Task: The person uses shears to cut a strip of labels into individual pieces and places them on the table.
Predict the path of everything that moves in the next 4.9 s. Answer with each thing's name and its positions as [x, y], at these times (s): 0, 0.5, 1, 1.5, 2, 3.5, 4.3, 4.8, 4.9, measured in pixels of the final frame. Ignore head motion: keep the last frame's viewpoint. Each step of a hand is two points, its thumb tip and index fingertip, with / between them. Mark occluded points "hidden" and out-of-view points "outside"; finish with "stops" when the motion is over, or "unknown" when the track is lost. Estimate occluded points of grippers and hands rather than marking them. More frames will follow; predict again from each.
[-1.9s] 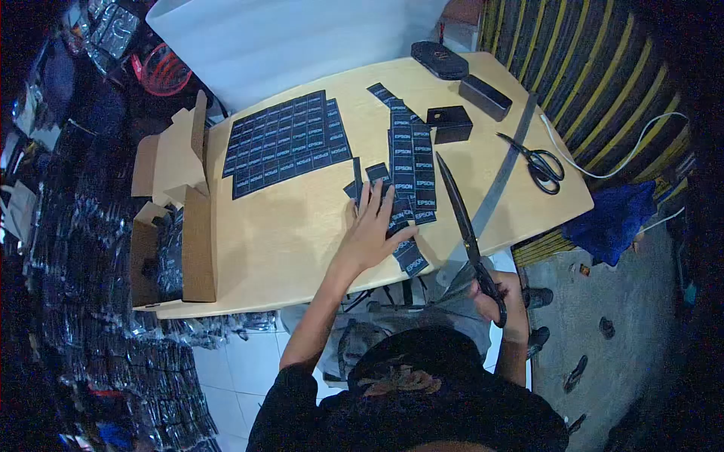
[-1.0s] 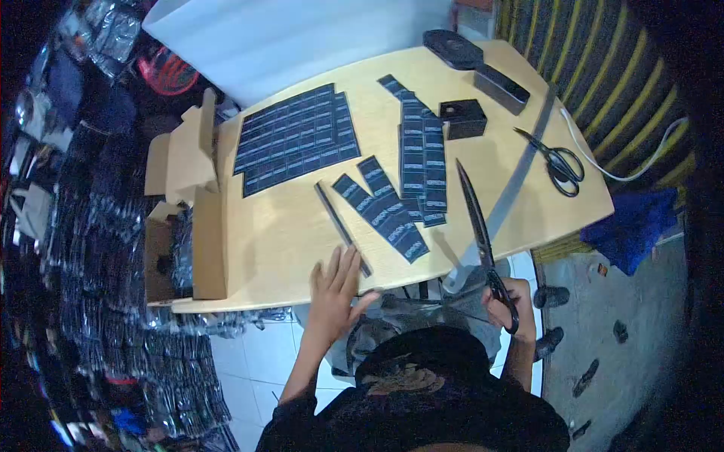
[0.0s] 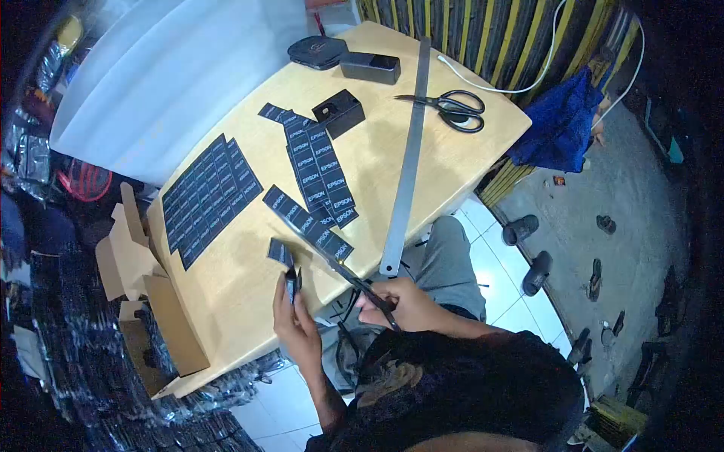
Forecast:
large black shears: [337, 266] [324, 264] [309, 262] [324, 277] [378, 292] [369, 305] [367, 278] [301, 264] [293, 273]
black Epson label strip: [286, 267] [346, 312] [334, 300] [310, 301] [287, 302] [311, 317] [279, 304] [312, 311] [316, 309]
thin black offcut strip: [299, 407] [309, 442] stops
left hand: [300, 299]/[289, 280] [357, 353]/[349, 329] [310, 310]/[295, 285] [304, 302]/[291, 285] [284, 317]/[259, 293] [313, 330]/[297, 295] [265, 278]/[244, 254] [305, 307]/[258, 273] [315, 305]/[267, 273]
right hand: [359, 321]/[365, 309] [342, 314]/[344, 311] [327, 314]/[318, 295] [354, 338]/[348, 319] [435, 336]/[411, 299] [420, 333]/[417, 308] [412, 311]/[423, 290] [333, 330]/[333, 305] [324, 325]/[325, 307]

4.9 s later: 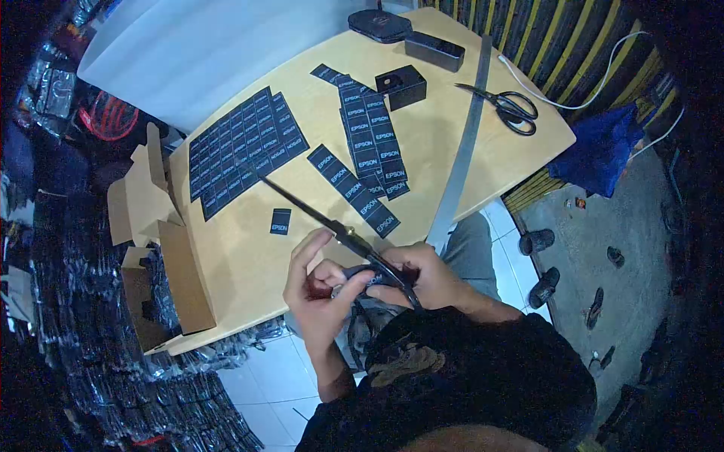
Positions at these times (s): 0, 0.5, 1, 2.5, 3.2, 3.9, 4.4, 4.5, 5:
large black shears: [346, 236] [367, 231] [427, 262] [414, 271] [382, 239] [407, 233] [429, 275] [423, 276] [415, 274]
black Epson label strip: [360, 279] [348, 264] [319, 271] [335, 291] [315, 275] [325, 260] [341, 288] [345, 291] [345, 293]
left hand: [366, 274]/[321, 231] [357, 274]/[338, 250] [331, 283]/[299, 241] [342, 297]/[332, 250] [314, 271]/[268, 226] [344, 274]/[319, 246] [346, 298]/[337, 252] [351, 300]/[344, 253] [351, 300]/[351, 259]
right hand: [372, 296]/[374, 278] [387, 300]/[387, 285] [473, 313]/[458, 279] [455, 303]/[461, 281] [403, 307]/[404, 281] [424, 310]/[405, 275] [477, 322]/[462, 288] [473, 321]/[458, 287] [471, 316]/[458, 287]

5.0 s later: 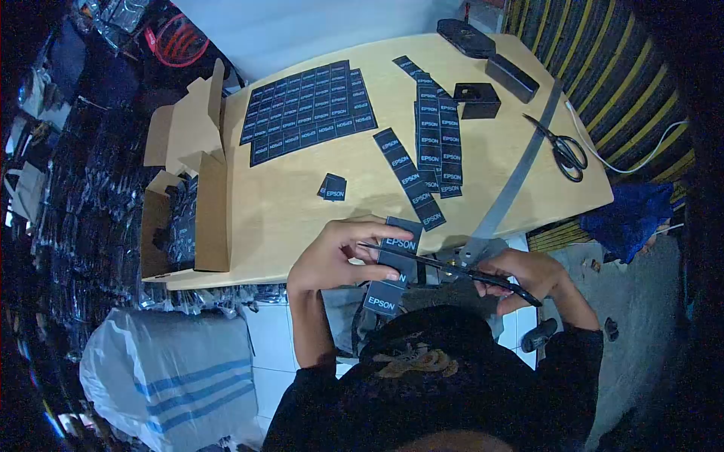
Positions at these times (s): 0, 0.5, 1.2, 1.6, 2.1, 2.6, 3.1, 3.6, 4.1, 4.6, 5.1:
large black shears: [455, 270] [454, 268] [452, 268] [460, 252] [433, 228] [398, 194] [462, 236] [459, 276] [453, 272] stops
black Epson label strip: [393, 267] [392, 266] [390, 268] [353, 239] [321, 243] [395, 258] [352, 237] [390, 256] stops
single black Epson label: hidden hidden hidden [338, 198] [311, 208] stops
left hand: [395, 275]/[409, 236] [391, 275]/[407, 236] [390, 277]/[405, 236] [359, 230]/[353, 185] [323, 235]/[278, 174] [396, 266]/[337, 197] [361, 252]/[342, 214] [386, 277]/[394, 230] [389, 277]/[402, 234] stops
right hand: [495, 322]/[488, 294] [491, 316]/[490, 293] [485, 308]/[497, 291] [493, 302]/[507, 285] [451, 288]/[457, 268] [403, 254]/[407, 253] [478, 304]/[460, 267] [495, 330]/[484, 295] [493, 325]/[482, 294] [491, 322]/[484, 295] [488, 316]/[492, 294]

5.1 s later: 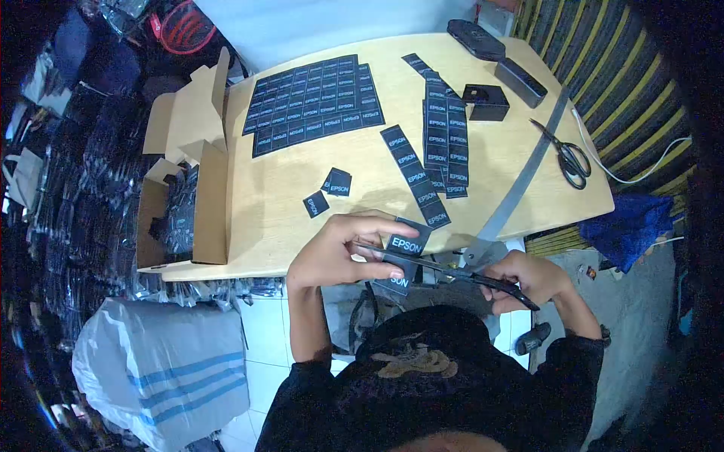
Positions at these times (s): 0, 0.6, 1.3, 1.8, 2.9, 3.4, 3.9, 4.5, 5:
large black shears: [456, 272] [470, 250] [462, 253] [470, 251] [460, 198] [423, 219] [473, 243] [467, 276] [462, 276]
black Epson label strip: [402, 258] [347, 206] hidden hidden hidden hidden hidden hidden hidden
black Epson label strip: [416, 176] [416, 176] [416, 176] [416, 176] [440, 240] [412, 260] [377, 236] [404, 261] [405, 264]
left hand: [398, 276]/[414, 232] [345, 203]/[331, 173] [348, 203]/[342, 197] [155, 176]/[153, 181] [423, 278]/[449, 259] [424, 272]/[424, 243] [393, 262]/[378, 217] [406, 292]/[419, 236] [405, 292]/[421, 241]
right hand: [492, 318]/[496, 297] [498, 295]/[509, 286] [485, 298]/[492, 294] [491, 299]/[498, 298] [446, 258]/[445, 244] [433, 276]/[433, 259] [480, 325]/[472, 269] [511, 334]/[495, 295] [507, 330]/[492, 293]

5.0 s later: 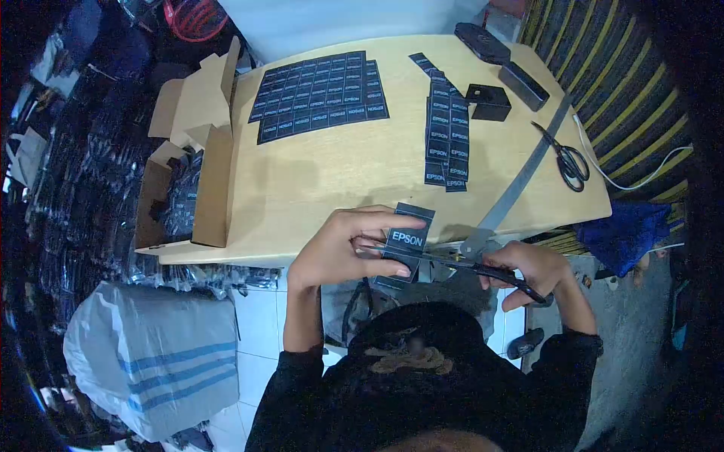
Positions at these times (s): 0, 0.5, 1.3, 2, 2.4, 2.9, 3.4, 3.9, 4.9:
large black shears: [459, 264] [458, 263] [468, 226] [400, 180] [410, 164] [456, 259] [447, 256] [448, 254] [469, 236]
black Epson label strip: [404, 249] [404, 248] [336, 234] [388, 229] [393, 219] [363, 227] [383, 247] [385, 248] [367, 240]
single black Epson label: hidden hidden [320, 167] [383, 153] stops
left hand: [403, 274]/[420, 224] [403, 273]/[422, 224] [350, 218]/[330, 139] [394, 230]/[361, 148] [404, 247]/[401, 209] [368, 244]/[367, 194] [382, 274]/[397, 225] [384, 273]/[399, 224] [377, 229]/[381, 173]
right hand: [503, 320]/[488, 284] [497, 309]/[499, 286] [479, 278]/[487, 265] [399, 241]/[409, 233] [410, 230]/[421, 229] [489, 315]/[481, 278] [491, 313]/[479, 280] [491, 312]/[482, 280] [495, 286]/[506, 273]

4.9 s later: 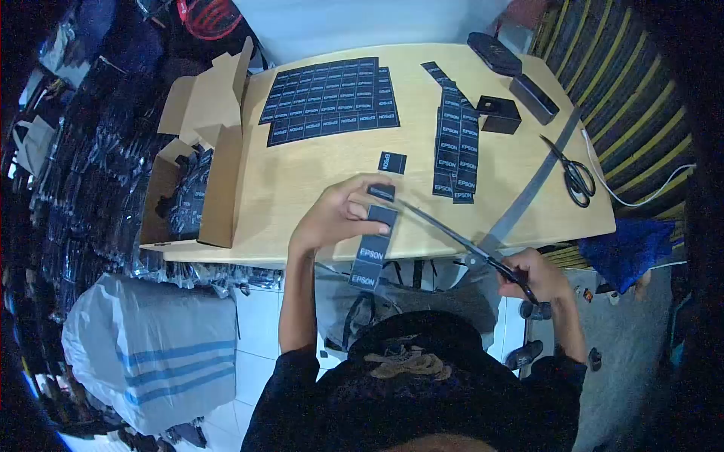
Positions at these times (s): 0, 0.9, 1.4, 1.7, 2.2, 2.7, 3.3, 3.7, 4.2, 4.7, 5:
large black shears: [474, 249] [431, 182] [459, 237] [458, 264] [455, 263] [454, 261] [456, 259] [472, 244] [406, 209] [437, 221] [460, 260]
black Epson label strip: [373, 249] [412, 247] [379, 225] [382, 241] [390, 253] [391, 253] [389, 250] [357, 229] [395, 265] [377, 227] [370, 222]
single black Epson label: [381, 192] [358, 179] stops
left hand: [384, 238]/[390, 183] [413, 250]/[389, 187] [389, 240]/[376, 193] [387, 259]/[392, 206] [394, 273]/[408, 225] [393, 273]/[403, 224] [391, 271]/[403, 221] [366, 226]/[354, 166] [401, 256]/[359, 183] [384, 247]/[371, 209] [373, 246]/[364, 205]
right hand: [497, 299]/[508, 286] [419, 245]/[430, 247] [466, 311]/[459, 265] [486, 331]/[478, 292] [493, 323]/[486, 291] [489, 317]/[488, 292] [482, 308]/[493, 290] [484, 297]/[498, 284] [400, 271]/[407, 260] [435, 294]/[436, 271] [481, 322]/[476, 287]

